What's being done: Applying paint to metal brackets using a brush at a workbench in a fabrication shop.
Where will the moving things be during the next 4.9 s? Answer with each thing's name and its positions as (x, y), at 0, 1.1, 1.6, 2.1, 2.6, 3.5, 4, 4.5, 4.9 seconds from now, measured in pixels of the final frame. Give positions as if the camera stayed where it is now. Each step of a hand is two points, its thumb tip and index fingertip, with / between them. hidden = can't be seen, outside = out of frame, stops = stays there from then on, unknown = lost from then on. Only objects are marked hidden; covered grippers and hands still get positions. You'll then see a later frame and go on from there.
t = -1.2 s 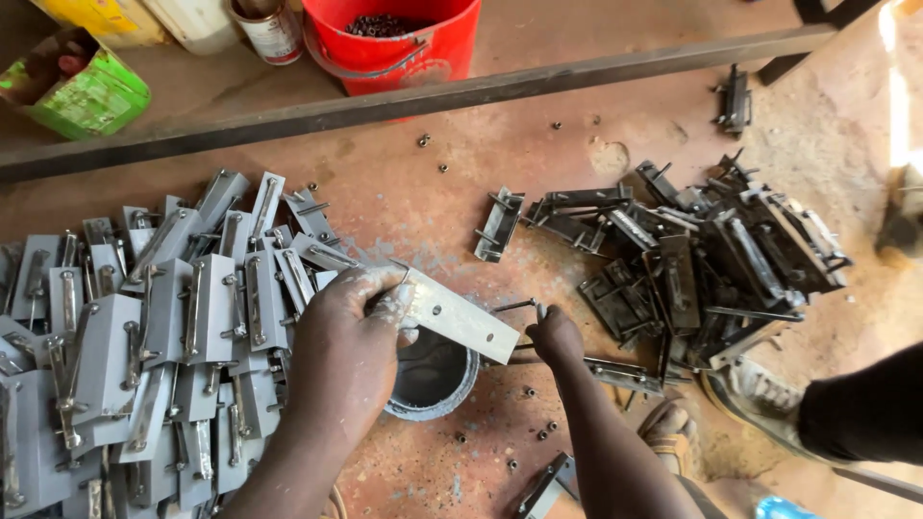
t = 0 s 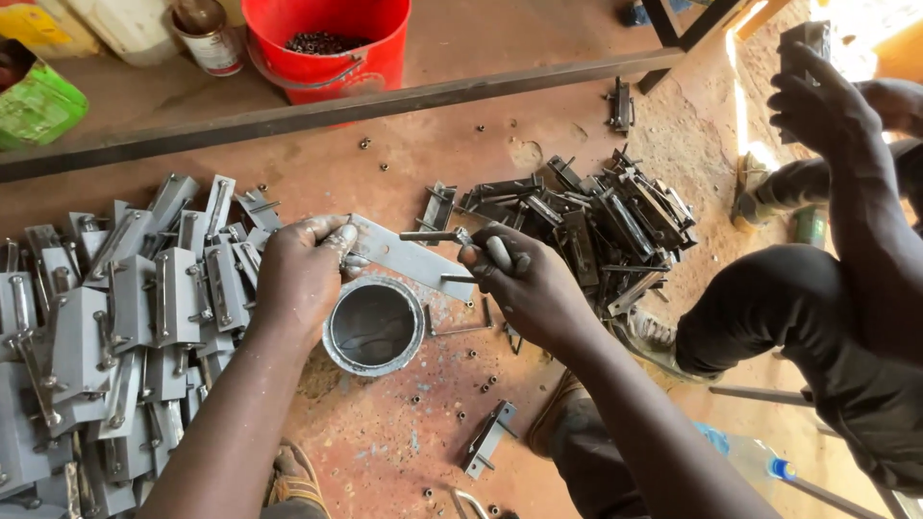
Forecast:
grey metal angle bracket with holes: (410, 259) (413, 280) (411, 345) (414, 333) (445, 250) (407, 243) (326, 342) (340, 346) (336, 342)
paint-covered brush: (499, 255) (462, 271) (484, 254) (460, 288) (499, 316) (464, 340) (450, 302) (413, 312) (410, 313)
square metal U-bolt: (456, 251) (424, 295) (393, 353) hidden hidden hidden hidden hidden hidden
left hand: (349, 230)/(354, 225) (380, 252)/(382, 245) (400, 307)/(409, 310) (387, 306)/(398, 307) (436, 302)/(438, 330) (417, 256)/(426, 295) (343, 337)/(278, 356) (377, 341)/(300, 350) (377, 339)/(300, 359)
right hand: (462, 250)/(468, 258) (420, 300)/(460, 271) (463, 273)/(441, 250) (430, 316)/(426, 312) (456, 263)/(473, 256) (408, 289)/(411, 277) (440, 275)/(449, 298) (400, 321)/(407, 310) (401, 322)/(400, 308)

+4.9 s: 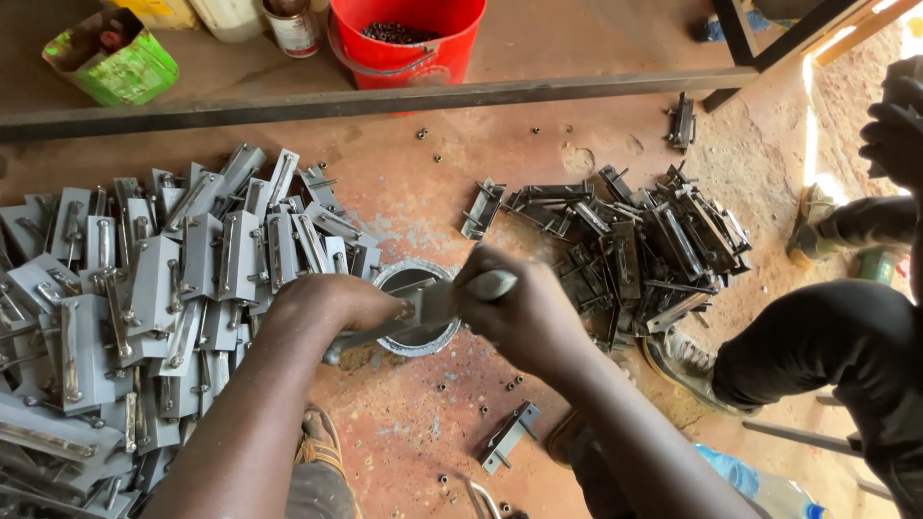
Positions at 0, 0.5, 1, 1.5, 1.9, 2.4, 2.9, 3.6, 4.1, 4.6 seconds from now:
grey metal angle bracket with holes: (392, 314) (389, 308) (395, 309) (383, 233) (402, 196) (397, 179) (397, 180) (372, 166) (493, 278) (382, 194)
paint-covered brush: (469, 294) (475, 292) (473, 309) (576, 222) (593, 206) (560, 218) (538, 255) (544, 259) (578, 227) (528, 284)
square metal U-bolt: hidden hidden hidden hidden (423, 179) (422, 166) (420, 169) (399, 155) hidden hidden
left hand: (433, 316)/(355, 326) (423, 312)/(345, 333) (418, 313)/(358, 335) (402, 229)/(372, 245) (435, 245)/(416, 207) (429, 234)/(376, 156) (404, 236)/(365, 152) (399, 232)/(350, 142) (462, 336)/(473, 255) (382, 251)/(344, 180)
right hand: (459, 301)/(460, 288) (471, 303)/(468, 293) (465, 323)/(465, 310) (568, 205)/(580, 218) (622, 179)/(616, 209) (587, 200)/(587, 216) (553, 229)/(560, 239) (553, 276)/(532, 255) (582, 211)/(580, 225) (524, 278)/(519, 287)

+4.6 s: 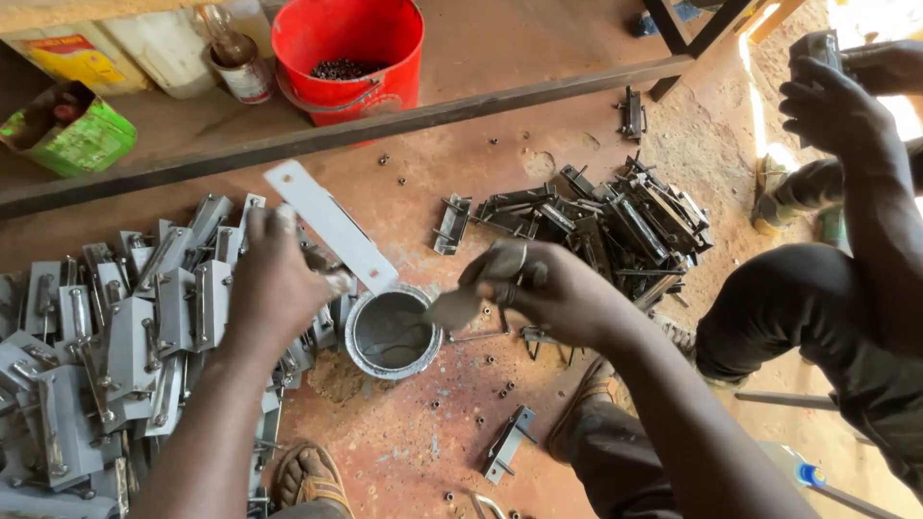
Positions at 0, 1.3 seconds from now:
grey metal angle bracket with holes: (330, 226) (414, 275)
paint-covered brush: (473, 293) (502, 341)
left hand: (337, 281)/(291, 218) (402, 322)/(381, 267)
right hand: (466, 288)/(467, 297) (490, 343)/(483, 335)

